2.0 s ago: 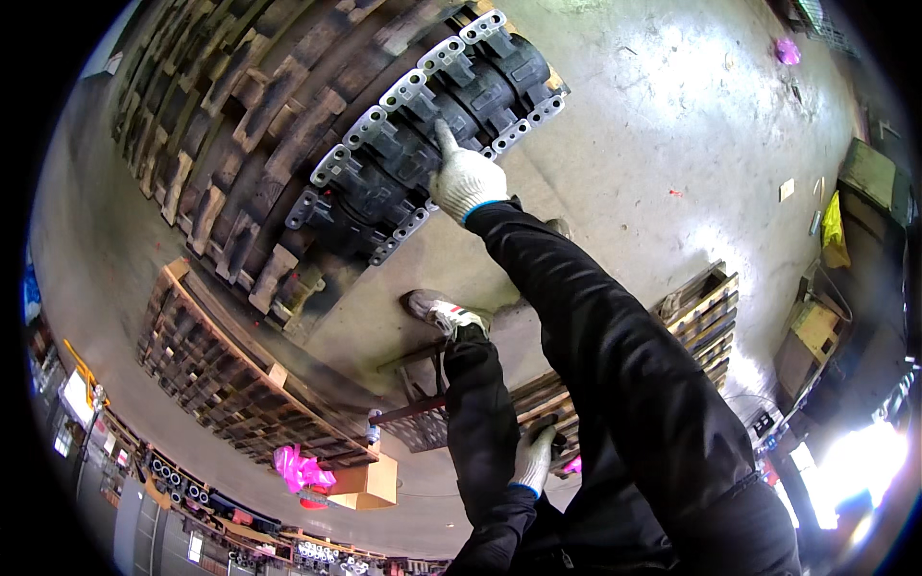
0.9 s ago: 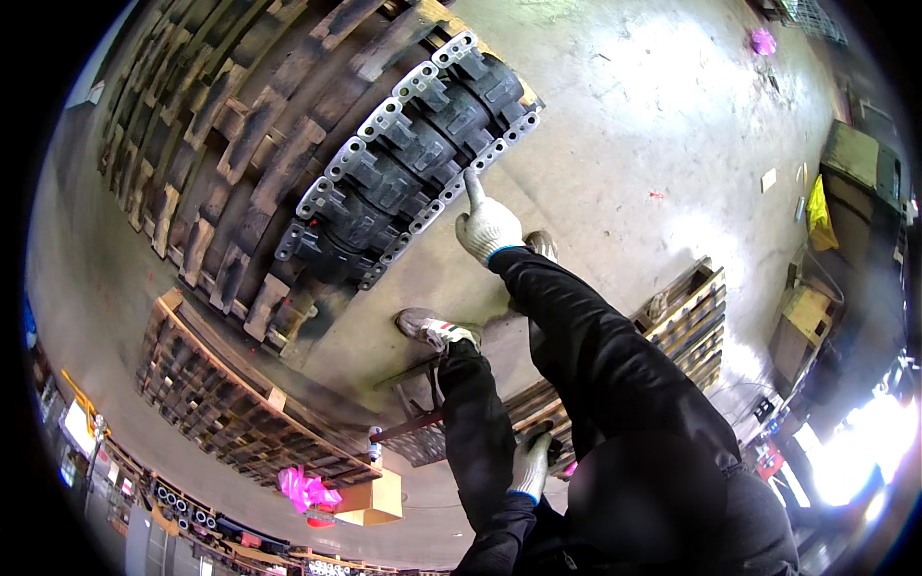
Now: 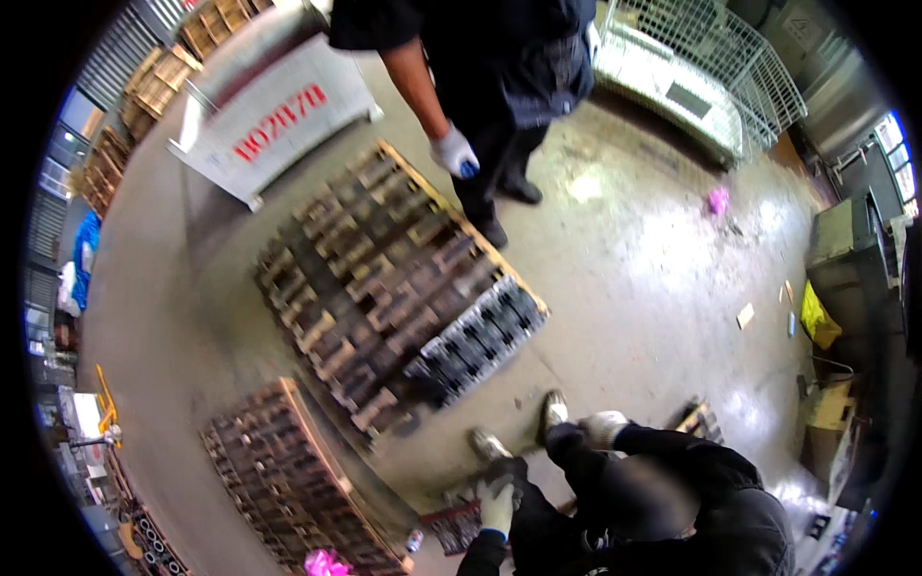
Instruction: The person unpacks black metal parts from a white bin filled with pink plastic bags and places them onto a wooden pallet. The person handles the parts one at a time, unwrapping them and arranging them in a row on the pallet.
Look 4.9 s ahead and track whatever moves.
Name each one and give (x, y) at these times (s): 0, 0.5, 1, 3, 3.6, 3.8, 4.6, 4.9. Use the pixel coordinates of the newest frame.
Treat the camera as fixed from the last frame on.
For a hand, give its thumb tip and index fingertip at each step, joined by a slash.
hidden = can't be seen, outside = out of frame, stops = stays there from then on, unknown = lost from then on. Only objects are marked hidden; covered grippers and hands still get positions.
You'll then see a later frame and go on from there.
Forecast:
left hand: (511, 484)/(513, 478) (425, 491)/(425, 487) (401, 502)/(403, 495) (407, 500)/(411, 493) (414, 507)/(418, 499) (413, 508)/(416, 501) (415, 509)/(419, 501) (419, 517)/(423, 510)
right hand: (591, 439)/(588, 434) (633, 425)/(631, 414) (618, 498)/(616, 493) (617, 493)/(623, 481) (623, 493)/(626, 483) (626, 490)/(626, 483) (632, 485)/(635, 475) (635, 478)/(637, 467)

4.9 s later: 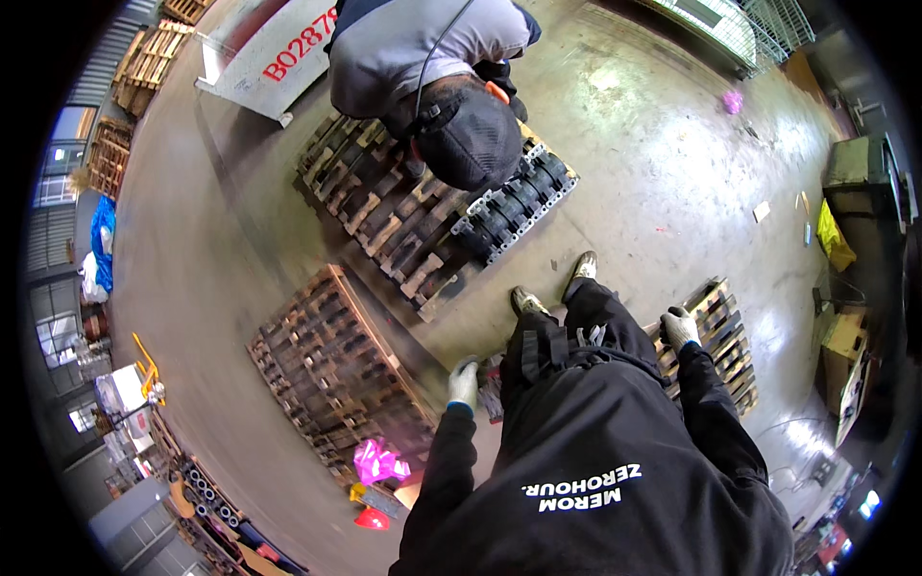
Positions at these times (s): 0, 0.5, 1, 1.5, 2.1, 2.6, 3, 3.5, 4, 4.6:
left hand: (473, 364)/(475, 358) (499, 383)/(500, 378) (571, 328)/(573, 321) (555, 337)/(562, 329) (554, 337)/(562, 329) (551, 337)/(558, 329) (554, 339)/(560, 332) stops
right hand: (664, 316)/(664, 309) (599, 279)/(598, 271) (513, 244)/(507, 223) (506, 263)/(502, 254) (519, 259)/(515, 238) (511, 258)/(508, 237) (512, 267)/(509, 246) (534, 291)/(535, 282) (536, 285)/(537, 276) (490, 265)/(482, 245)

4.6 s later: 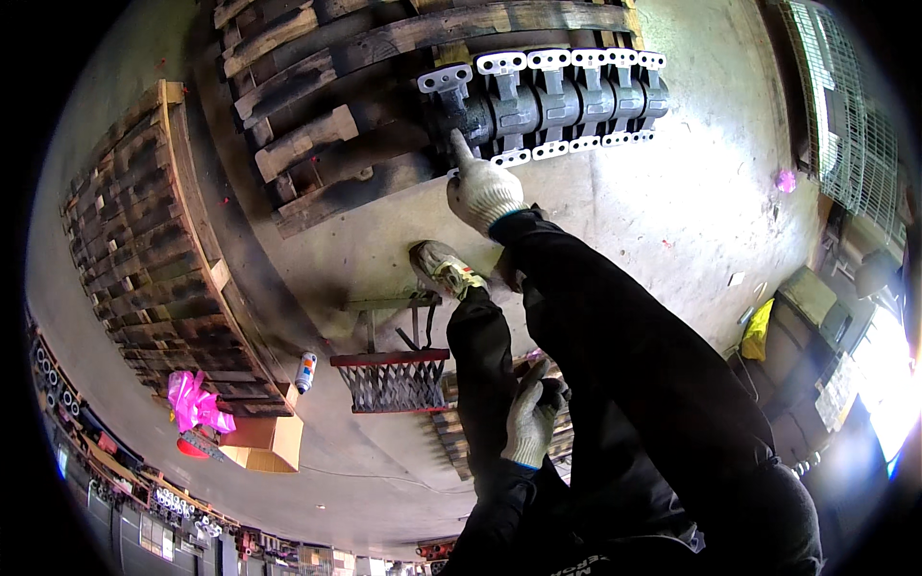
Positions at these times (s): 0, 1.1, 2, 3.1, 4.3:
left hand: (536, 384)/(545, 367) (537, 377)/(545, 357) (532, 375)/(542, 356) (555, 366)/(564, 349) (561, 363)/(570, 345)
right hand: (461, 184)/(464, 134) (577, 155)/(596, 124) (587, 131)/(594, 93) (635, 154)/(646, 121) (627, 137)/(639, 104)

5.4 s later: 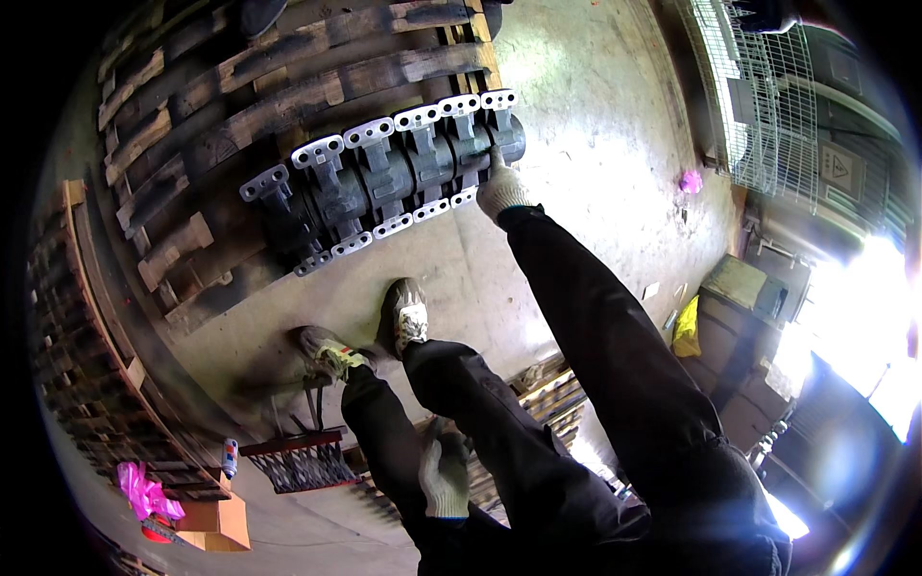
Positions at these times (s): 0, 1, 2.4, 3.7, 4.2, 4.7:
left hand: (432, 441)/(441, 421) (376, 491)/(378, 463) outside/(339, 557) (369, 549)/(347, 519) (339, 468)/(331, 443) (326, 501)/(317, 468)
right hand: (487, 187)/(498, 148) (481, 196)/(485, 186) (563, 401)/(553, 392) (591, 333)/(587, 335) (628, 359)/(622, 347) (611, 436)/(602, 439)

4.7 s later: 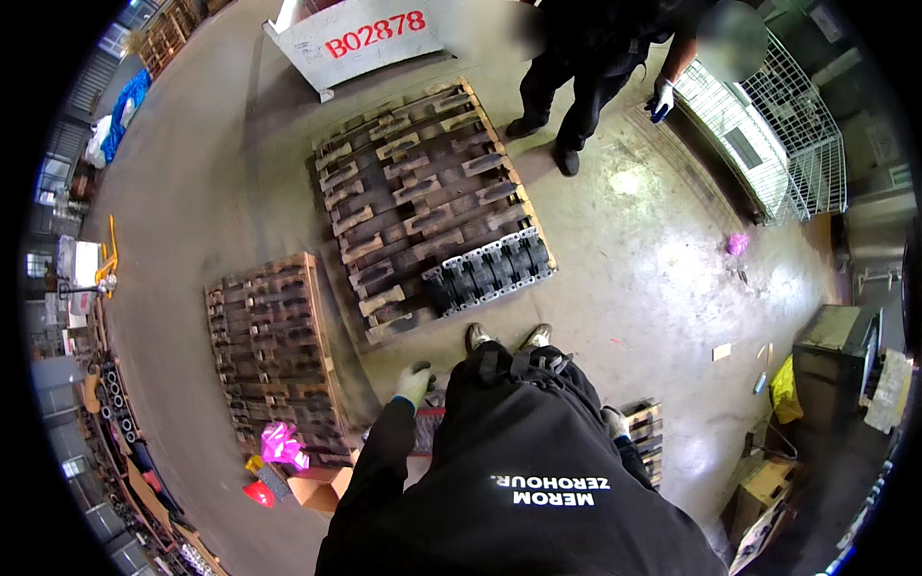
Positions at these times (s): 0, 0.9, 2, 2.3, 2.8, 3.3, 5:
left hand: (427, 369)/(429, 364) (430, 364)/(432, 359) (437, 356)/(441, 354) (439, 352)/(442, 351) (442, 351)/(445, 351) (437, 372)/(440, 368) (432, 372)/(435, 367)
right hand: (604, 410)/(598, 413) (607, 386)/(605, 389) (607, 379)/(605, 379) (608, 377)/(607, 378) (610, 381)/(609, 386) (616, 390)/(615, 388) (610, 406)/(609, 399)

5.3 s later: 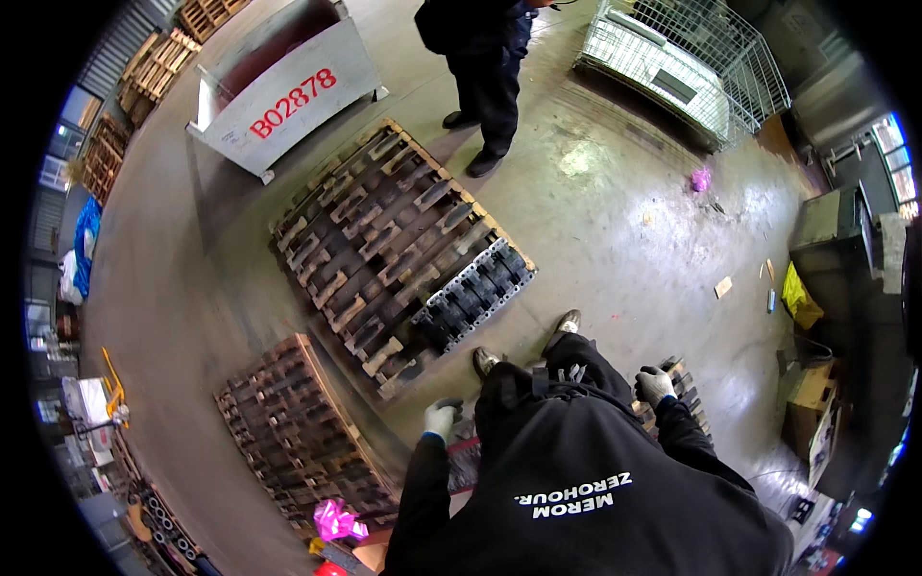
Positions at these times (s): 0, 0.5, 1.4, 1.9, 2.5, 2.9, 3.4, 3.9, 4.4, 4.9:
left hand: (452, 408)/(458, 400) (487, 371)/(491, 361) (551, 207)/(548, 212) (540, 143)/(543, 144) (569, 123)/(566, 127) (547, 102)/(549, 105) (524, 66)/(525, 68) (445, 18)/(443, 21) (340, 20)/(340, 28) (339, 26)/(342, 33)
right hand: (639, 375)/(638, 373) (664, 333)/(661, 331) (692, 240)/(689, 238) (683, 208)/(680, 212) (646, 58)/(642, 60) (622, 49)/(618, 51) (549, 13)/(548, 18) outside outside (333, 11)/(330, 16)

